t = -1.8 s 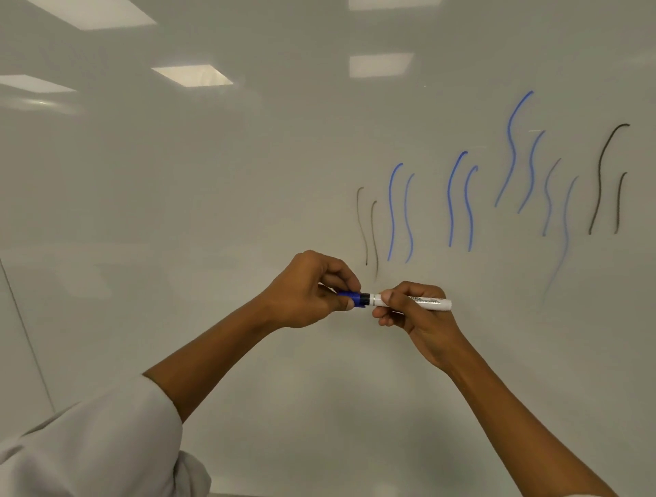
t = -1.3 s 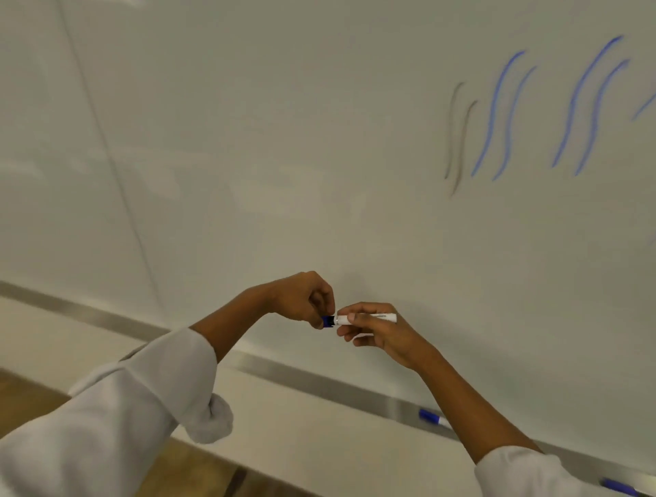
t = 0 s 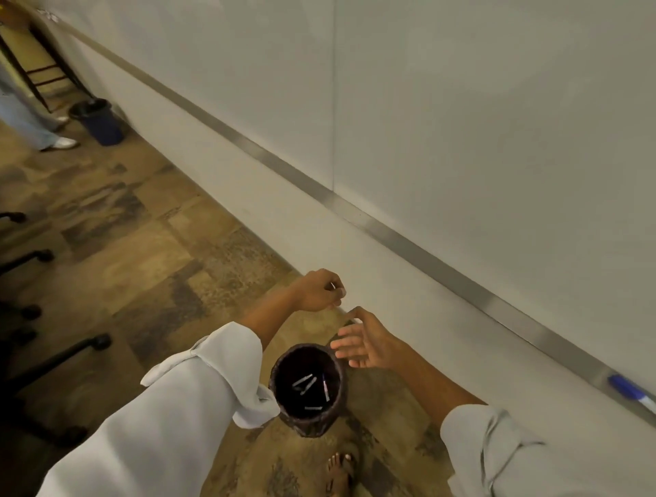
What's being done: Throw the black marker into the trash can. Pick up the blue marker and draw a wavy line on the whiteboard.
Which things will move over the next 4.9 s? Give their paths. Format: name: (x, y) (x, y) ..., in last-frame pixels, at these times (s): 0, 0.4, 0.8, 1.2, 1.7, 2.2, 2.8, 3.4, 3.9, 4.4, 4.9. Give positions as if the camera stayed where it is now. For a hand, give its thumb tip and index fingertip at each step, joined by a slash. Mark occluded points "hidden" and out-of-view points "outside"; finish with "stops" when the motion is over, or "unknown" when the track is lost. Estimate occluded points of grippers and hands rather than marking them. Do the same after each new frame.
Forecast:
blue marker with white barrel: (638, 395) (638, 395) (638, 395) outside outside outside hidden hidden hidden hidden hidden
left hand: (344, 290)/(342, 295) (485, 299)/(490, 312) (640, 376)/(655, 381) (636, 400)/outside outside outside unknown
right hand: (346, 314)/(335, 336) (497, 310)/(459, 325) outside/(653, 390) outside outside outside unknown

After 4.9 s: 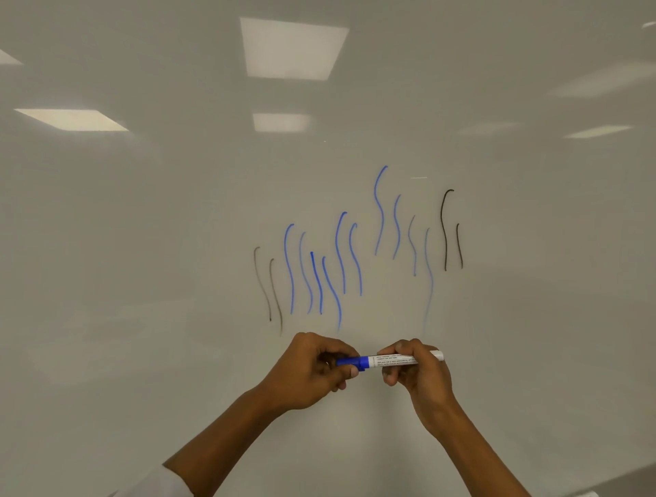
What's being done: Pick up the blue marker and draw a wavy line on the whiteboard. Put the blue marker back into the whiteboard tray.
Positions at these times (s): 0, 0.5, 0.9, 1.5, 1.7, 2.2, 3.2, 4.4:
blue marker with white barrel: (390, 360) (402, 372) (409, 429) (514, 484) (542, 485) (539, 482) (551, 475) outside
blue marker with black label: hidden hidden hidden hidden hidden hidden (583, 487) outside
left hand: (355, 365)/(362, 357) (369, 381)/(376, 372) (385, 436)/(388, 430) outside outside outside outside outside
right hand: (399, 346)/(378, 357) (409, 356)/(391, 371) (421, 415)/(412, 426) (520, 475)/(525, 493) (539, 491)/outside outside outside/(577, 496) outside

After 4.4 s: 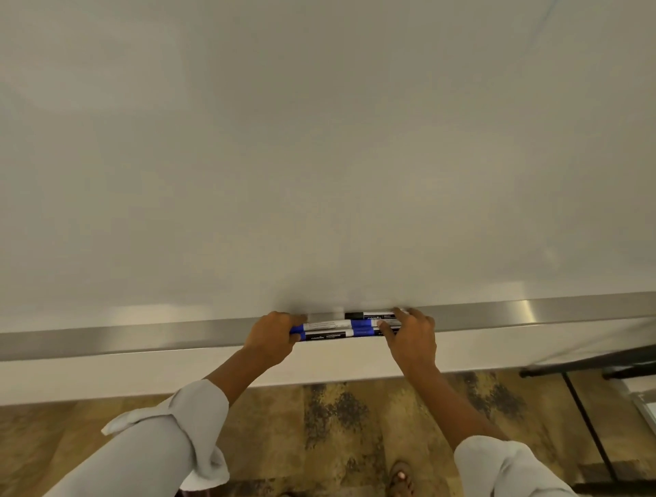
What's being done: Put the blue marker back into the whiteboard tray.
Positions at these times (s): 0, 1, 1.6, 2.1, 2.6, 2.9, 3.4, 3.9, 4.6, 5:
blue marker with white barrel: (322, 326) (296, 325) (296, 325) (296, 325) (296, 325) (296, 325) (296, 325) (298, 326) (306, 328) (308, 329)
blue marker with black label: (324, 335) (289, 335) (289, 335) (289, 335) (289, 335) (289, 335) (289, 335) (297, 335) (310, 337) (314, 338)
blue marker with white barrel: (376, 323) (371, 324) (368, 322) (370, 323) (366, 328) (351, 316) (293, 318) (295, 320) (301, 320) (301, 320)
blue marker with black label: (377, 332) (370, 337) (377, 331) (368, 328) (368, 328) (368, 328) (368, 328) (356, 331) (371, 332) (374, 332)
black-capped marker: (373, 315) (361, 316) (361, 316) (361, 316) (361, 316) (360, 317) (359, 318) (358, 320) (367, 317) (365, 324)
left hand: (298, 330)/(306, 320) (339, 352)/(351, 325) (344, 352)/(352, 330) (331, 341)/(338, 330) (340, 339)/(338, 321) (324, 328)/(322, 318) (261, 331)/(250, 324) (270, 330)/(262, 326) (273, 334)/(265, 321) (275, 337)/(263, 317)
right hand: (381, 322)/(396, 311) (390, 328)/(409, 315) (385, 327)/(398, 324) (377, 321)/(397, 329) (381, 317)/(396, 321) (372, 310)/(381, 307) (320, 316)/(329, 318) (370, 314)/(378, 316) (391, 316)/(387, 311) (400, 322)/(387, 320)

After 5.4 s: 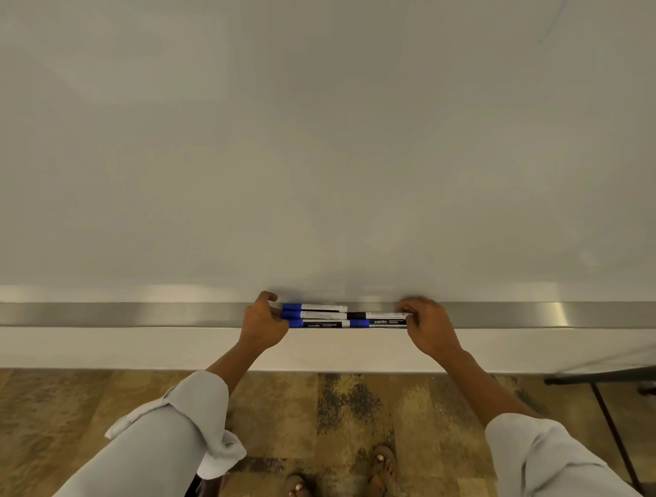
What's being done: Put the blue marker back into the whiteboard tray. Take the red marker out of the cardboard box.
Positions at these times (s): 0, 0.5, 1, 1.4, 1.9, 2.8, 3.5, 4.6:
blue marker with black label: (381, 323) (384, 324) (398, 323) (395, 323) (382, 334) hidden hidden hidden
black-capped marker: (378, 316) (381, 315) (397, 315) (397, 315) (377, 317) hidden hidden hidden
left hand: (281, 323)/(275, 301) (284, 324)/(277, 304) (287, 325)/(279, 303) (288, 327)/(281, 306) (345, 338)/(342, 312) outside outside outside
right hand: (414, 317)/(401, 308) (407, 322)/(400, 308) (346, 332)/(334, 307) (350, 336)/(340, 317) (376, 329)/(380, 308) outside outside outside

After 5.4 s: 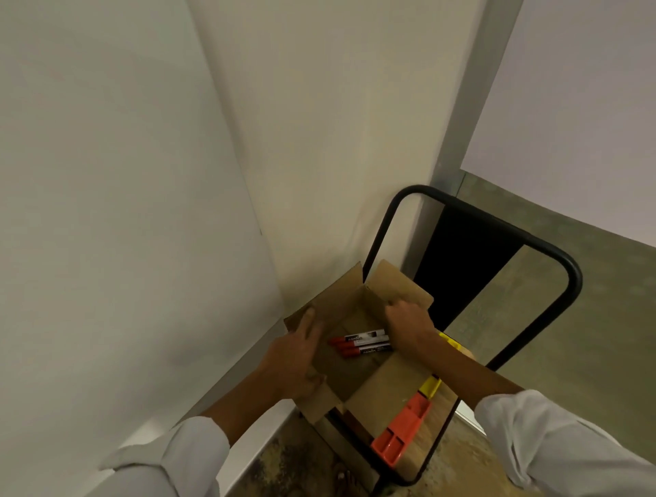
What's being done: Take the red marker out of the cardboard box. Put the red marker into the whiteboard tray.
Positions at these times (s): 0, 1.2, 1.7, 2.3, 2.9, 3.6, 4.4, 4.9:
cardboard box: (359, 350) (353, 353) (366, 357) (356, 347) (348, 347) (344, 352) stops
bunch of red markers: (362, 343) (387, 301) (447, 307) (431, 320) (392, 310) (365, 325) (189, 462) outside
left hand: (328, 375)/(324, 318) (302, 337)/(310, 317) (319, 347)/(314, 332) (338, 367)/(342, 338) (333, 373)/(345, 348) (332, 339)/(333, 324) (164, 443)/(170, 451) outside
right hand: (394, 327)/(390, 317) (375, 313)/(382, 297) (438, 322)/(452, 317) (411, 329)/(416, 324) (372, 324)/(395, 303) (339, 312)/(339, 311) (158, 481)/(175, 488) outside

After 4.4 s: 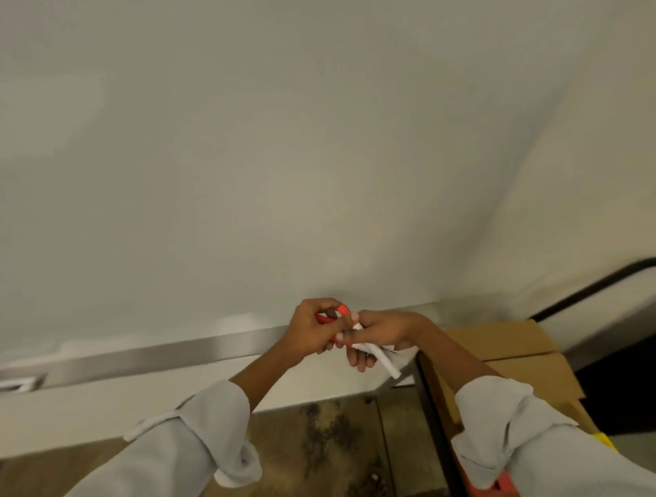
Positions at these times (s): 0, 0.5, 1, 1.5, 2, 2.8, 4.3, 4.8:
bunch of red markers: (360, 337) (145, 431) outside outside outside outside outside outside
left hand: (358, 312)/(352, 322) (107, 396)/(118, 414) outside outside outside outside outside outside
right hand: (335, 334)/(336, 348) (85, 415)/(114, 448) outside outside outside outside outside outside

